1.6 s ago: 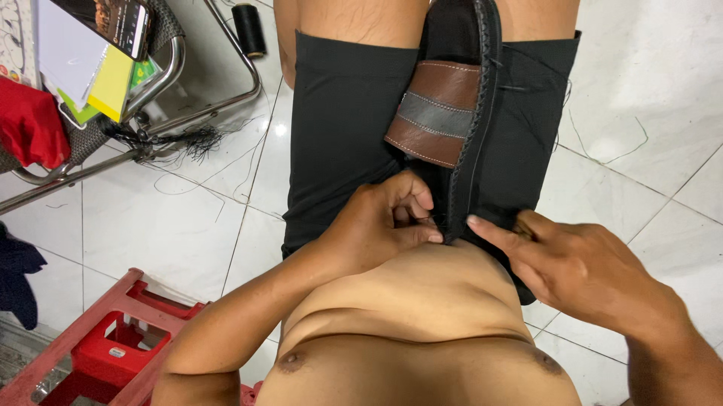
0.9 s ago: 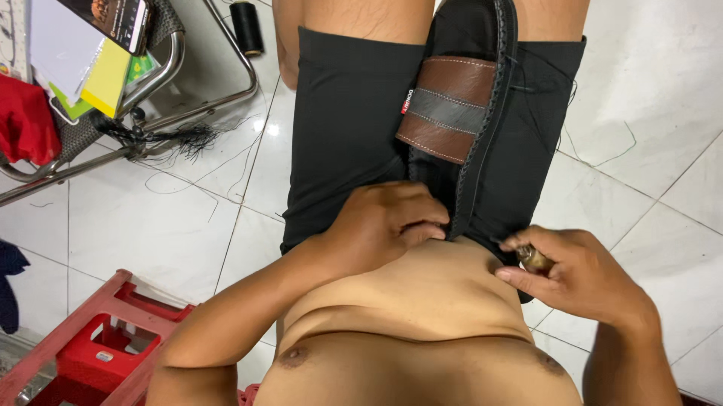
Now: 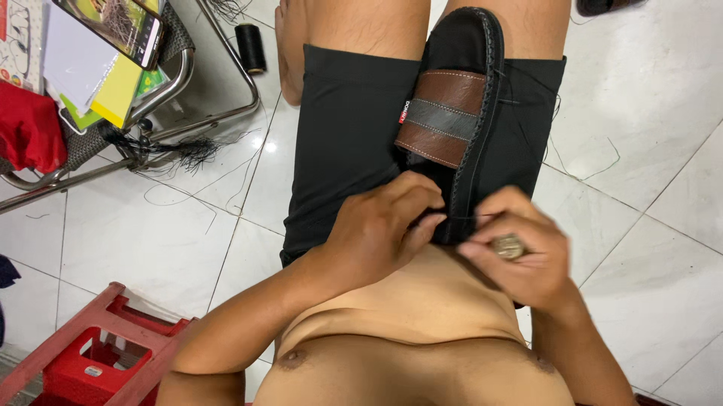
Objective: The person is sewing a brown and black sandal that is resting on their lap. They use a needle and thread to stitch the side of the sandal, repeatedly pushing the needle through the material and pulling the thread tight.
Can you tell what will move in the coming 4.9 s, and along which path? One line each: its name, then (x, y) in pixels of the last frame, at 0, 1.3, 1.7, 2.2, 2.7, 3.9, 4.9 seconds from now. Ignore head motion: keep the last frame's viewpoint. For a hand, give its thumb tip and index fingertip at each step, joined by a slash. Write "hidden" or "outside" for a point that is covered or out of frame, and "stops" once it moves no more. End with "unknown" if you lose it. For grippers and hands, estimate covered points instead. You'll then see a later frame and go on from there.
brass-handled sewing awl: (506, 245) (505, 241) (508, 250) (506, 221) (507, 221) (495, 219) (560, 246)
black stitching thread: (461, 218) (455, 227) (462, 240) (382, 197) hidden (443, 203) (494, 227)
left hand: (440, 216)/(440, 203) (439, 222)/(435, 199) (457, 263)/(475, 209) (329, 149)/(290, 108) (456, 197)/(486, 138) (442, 227)/(436, 205) (422, 221)/(425, 209)
right hand: (462, 248)/(473, 238) (475, 242)/(468, 232) (473, 257)/(469, 249) (494, 234)/(467, 210) (532, 239)/(472, 210) (487, 230)/(466, 208) (515, 248)/(528, 224)

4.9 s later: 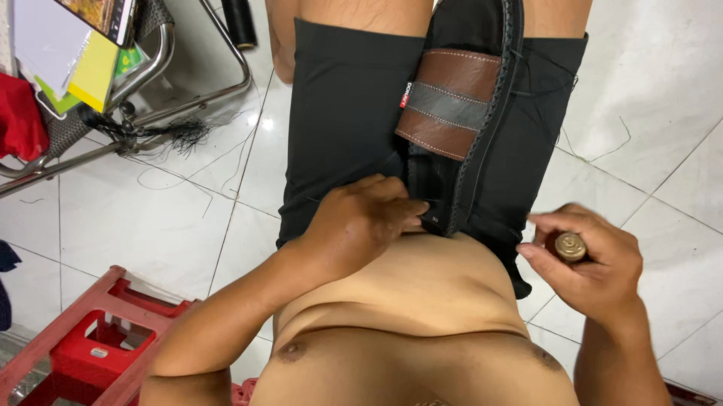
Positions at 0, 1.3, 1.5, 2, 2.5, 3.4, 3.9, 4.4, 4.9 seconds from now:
brown and black sandal: (461, 111) (459, 114) (459, 114) (456, 112) (459, 111) (475, 107) (460, 108) stops
brass-handled sewing awl: (567, 245) (675, 212) (528, 235) (506, 231) (527, 236) (509, 208) (502, 202) stops
black stitching thread: (497, 227) (553, 189) (496, 212) (457, 218) (454, 250) (383, 203) (341, 175) (333, 182) (441, 196)
left hand: (421, 217)/(425, 205) (343, 176)/(331, 142) (417, 234)/(402, 214) (454, 220)/(418, 195) (408, 227)/(351, 216) (450, 192)/(498, 111) (442, 196)/(425, 213) (440, 210)/(431, 213) (447, 214)/(433, 203)
right hand: (519, 246)/(534, 220) (662, 175)/(678, 164) (494, 214)/(506, 191) (470, 229)/(461, 224) (533, 250)/(511, 203) (528, 217)/(471, 198) (480, 216)/(472, 194) (486, 215)/(467, 193) (487, 217)/(466, 197)

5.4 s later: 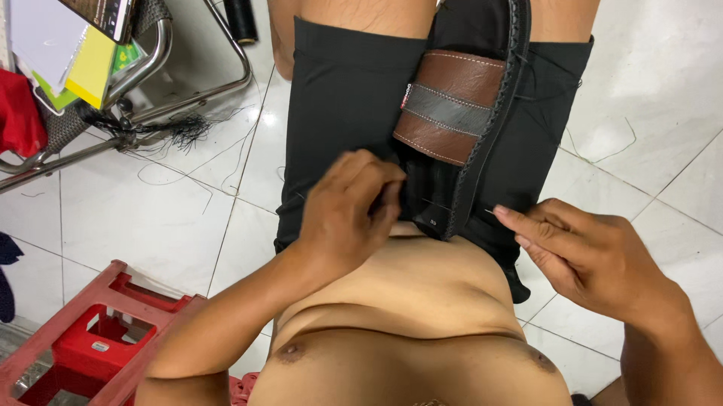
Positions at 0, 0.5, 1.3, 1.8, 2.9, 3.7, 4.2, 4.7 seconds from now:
brass-handled sewing awl: (533, 223) (517, 212) (493, 208) (498, 210) (517, 226) (529, 233) (468, 248) (673, 224)
black stitching thread: (427, 204) (457, 207) (449, 206) (443, 206) (483, 211) (476, 227) (400, 229) (555, 206)
left hand: (391, 183)/(398, 180) (456, 220)/(454, 168) (442, 206)/(444, 179) (435, 246)/(442, 243) (440, 224)/(439, 187) (445, 241)/(438, 204) (348, 266)/(371, 260) (446, 204)/(436, 211)
right hand: (531, 238)/(503, 213) (512, 222)/(476, 206) (485, 218)/(463, 201) (485, 219)/(467, 203) (512, 249)/(500, 194) (488, 234)/(490, 241) (434, 238)/(439, 238) (720, 190)/outside

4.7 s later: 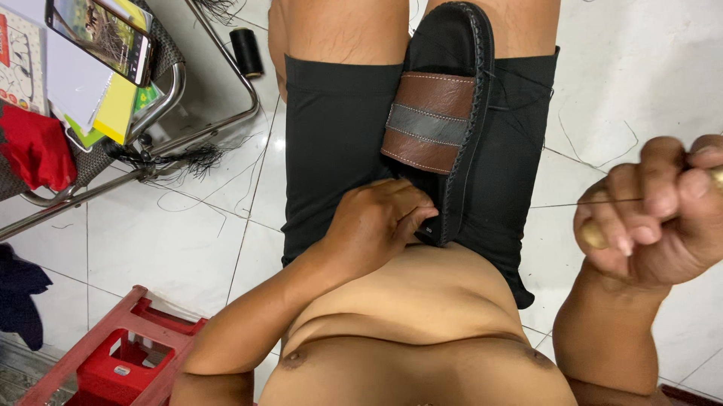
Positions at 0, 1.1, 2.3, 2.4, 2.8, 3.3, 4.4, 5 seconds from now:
brown and black sandal: (438, 126) (439, 127) (450, 119) (452, 119) (443, 113) (433, 120) (451, 122) (442, 121)
brass-handled sewing awl: (644, 214) (502, 228) (501, 211) (505, 215) (482, 213) (488, 203) (495, 233) (519, 240)
black stitching thread: (537, 205) (451, 220) (312, 151) (312, 151) (312, 151) (311, 198) (460, 218) (460, 222)
left hand: (434, 209)/(426, 216) (445, 217)/(396, 205) (469, 184)/(475, 126) (466, 195)/(476, 124) (426, 159)/(448, 138) (414, 229)/(411, 235) (448, 222)/(438, 184) (406, 216)/(394, 198)
right hand: (685, 180)/(700, 164) (464, 226)/(457, 223) (504, 224)/(464, 202) (512, 230)/(463, 203) (486, 224)/(450, 201) (488, 213)/(456, 196) (514, 221)/(475, 233) (473, 232)/(481, 229)

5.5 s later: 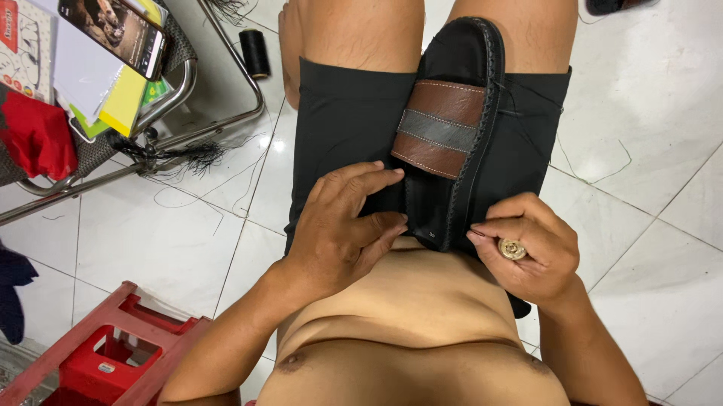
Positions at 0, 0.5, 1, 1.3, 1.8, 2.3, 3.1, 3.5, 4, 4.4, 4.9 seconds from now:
brown and black sandal: (448, 133) (450, 135) (447, 132) (448, 135) (446, 134) (454, 131) (465, 126) (458, 127) stops
brass-handled sewing awl: (509, 248) (492, 248) (638, 226) (680, 220) (508, 242) (509, 261) (511, 212) (491, 209) (497, 208) stops
black stitching thread: (446, 226) (449, 239) (545, 202) (558, 208) (460, 220) (465, 245) (286, 151) (286, 151) (322, 181) (327, 183) (443, 200)
left hand: (403, 224)/(402, 221) (436, 234)/(438, 230) (423, 206)/(415, 214) (329, 176)/(317, 149) (436, 227)/(443, 195) (458, 272)/(475, 226) (458, 199)/(486, 128) (466, 155)/(481, 125) (422, 199)/(425, 200) (443, 214)/(438, 200) (438, 209)/(443, 205)
right hand: (470, 227)/(479, 226) (451, 244)/(459, 236) (712, 187)/(699, 212) (678, 182)/(676, 175) (477, 238)/(470, 227) (483, 275)/(465, 248) (507, 227)/(469, 204) (491, 215)/(456, 196) (504, 214)/(466, 197) (490, 220)/(465, 197) (486, 224)/(463, 198)

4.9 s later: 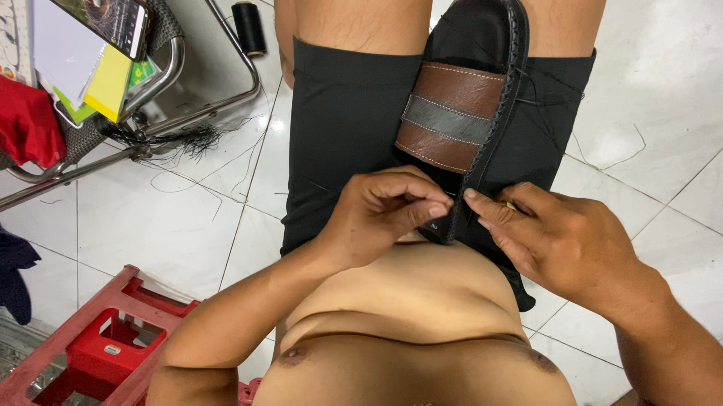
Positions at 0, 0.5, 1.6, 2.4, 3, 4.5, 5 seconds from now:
brass-handled sewing awl: (508, 206) (535, 222) (521, 248) (655, 235) (561, 227) (522, 209) (510, 207)
black stitching thread: (450, 200) (438, 206) (460, 223) (545, 212) (512, 211) (395, 199) (395, 199)
left hand: (443, 209)/(449, 204) (443, 223)/(434, 190) (403, 213)/(403, 216) (450, 212)/(442, 207) (424, 222)/(423, 182) (400, 174)/(379, 102) (481, 111)/(503, 101)
right hand: (494, 221)/(470, 194) (529, 244)/(484, 208) (481, 230)/(488, 222) outside/(695, 239) (530, 195)/(545, 174) (510, 221)/(475, 197) (531, 216)/(473, 189)

